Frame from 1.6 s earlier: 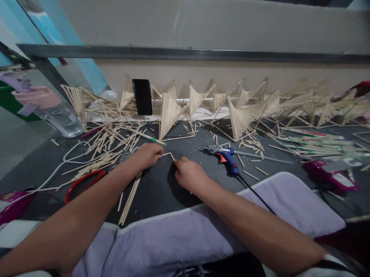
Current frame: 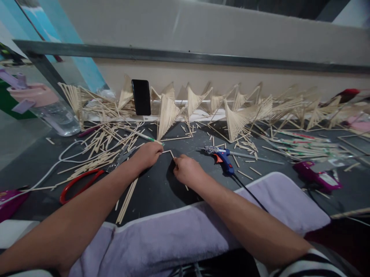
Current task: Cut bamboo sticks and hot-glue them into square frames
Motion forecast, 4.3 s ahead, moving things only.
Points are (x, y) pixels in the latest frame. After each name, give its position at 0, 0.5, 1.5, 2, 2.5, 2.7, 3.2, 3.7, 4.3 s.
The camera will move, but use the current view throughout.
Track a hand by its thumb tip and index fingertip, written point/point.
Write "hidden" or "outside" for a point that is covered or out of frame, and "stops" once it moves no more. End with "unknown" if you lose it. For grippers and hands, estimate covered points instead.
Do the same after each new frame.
small bunch of bamboo sticks: (127, 199) (127, 199) (129, 190) (137, 186) (91, 160) (96, 157) (89, 173) stops
bamboo stick: hidden hidden hidden hidden hidden hidden (163, 172) (164, 187) (161, 190)
left hand: (160, 153)/(163, 155) (150, 144)/(150, 146) (127, 188)/(128, 188) (135, 192)/(135, 190) (91, 162)/(91, 166) (90, 160)/(91, 159) (156, 178)/(166, 174) (157, 192)/(171, 190) (160, 190)/(167, 193)
right hand: (177, 167)/(175, 165) (179, 159)/(176, 158) (183, 155)/(179, 155) (183, 156)/(180, 156) (183, 155)/(179, 156) (183, 153)/(179, 154) (184, 143)/(182, 144) (225, 158)/(231, 158) (224, 159)/(221, 159)

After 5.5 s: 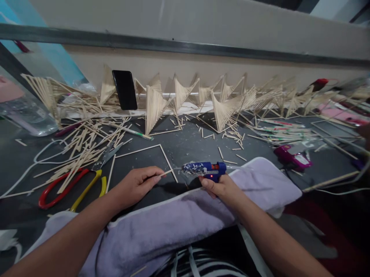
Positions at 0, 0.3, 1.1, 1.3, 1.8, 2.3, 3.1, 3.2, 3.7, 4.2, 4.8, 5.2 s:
blue hot glue gun: (206, 170) (206, 170) (205, 171) (202, 169) (211, 143) (210, 146) stops
left hand: (160, 177)/(165, 180) (160, 178)/(166, 180) (160, 177)/(165, 179) (161, 180)/(167, 181) (159, 182)/(167, 184) (159, 183)/(165, 184) (161, 185)/(166, 185) stops
right hand: (200, 180)/(208, 192) (200, 180)/(211, 194) (198, 181)/(211, 193) (198, 178)/(210, 192) (205, 142)/(208, 148) (209, 143)/(220, 149) (179, 176)/(177, 175) stops

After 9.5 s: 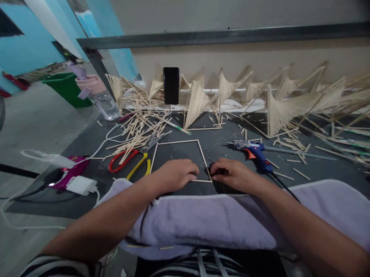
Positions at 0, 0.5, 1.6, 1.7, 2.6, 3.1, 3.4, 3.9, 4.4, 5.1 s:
yellow-handled cutters: (143, 163) (141, 175) (130, 158) stops
red-handled scissors: (126, 158) (124, 157) (111, 155) stops
left hand: (195, 176)/(196, 175) (151, 164)/(162, 161) (155, 148)/(157, 147) (171, 158)/(172, 158) (187, 179)/(188, 182) (187, 180)/(188, 183) (179, 165)/(179, 167) (186, 180)/(185, 181) (188, 180)/(188, 184) (189, 181)/(188, 186)

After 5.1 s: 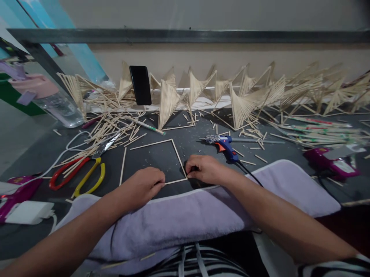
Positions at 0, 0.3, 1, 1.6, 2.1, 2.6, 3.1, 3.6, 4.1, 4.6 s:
bamboo stick: (123, 168) (123, 168) (123, 168) (123, 168) (123, 168) (123, 168) (123, 168) (119, 174) (112, 176) (106, 163)
left hand: (163, 183)/(163, 188) (145, 165)/(146, 166) (121, 188)/(120, 191) (127, 190)/(127, 192) (130, 189)/(129, 192) (130, 189)/(128, 193) (125, 189)/(124, 191) (123, 169)/(115, 175) (114, 177)/(111, 182) (109, 159)/(108, 160)
right hand: (190, 176)/(189, 174) (189, 171)/(190, 171) (185, 165)/(189, 164) (187, 178)/(188, 177) (188, 178)/(188, 177) (188, 178)/(188, 177) (187, 178)/(189, 177) (209, 152)/(206, 156) (237, 160)/(230, 156) (225, 156)/(228, 149)

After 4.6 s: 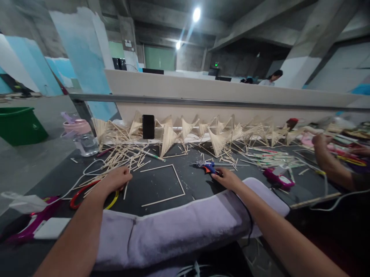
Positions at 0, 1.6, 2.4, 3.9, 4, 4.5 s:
blue hot glue gun: (209, 168) hidden (184, 166) stops
bamboo stick: (127, 181) (138, 174) (149, 184) stops
left hand: (130, 178)/(128, 179) (143, 166)/(143, 169) (153, 178)/(154, 182) stops

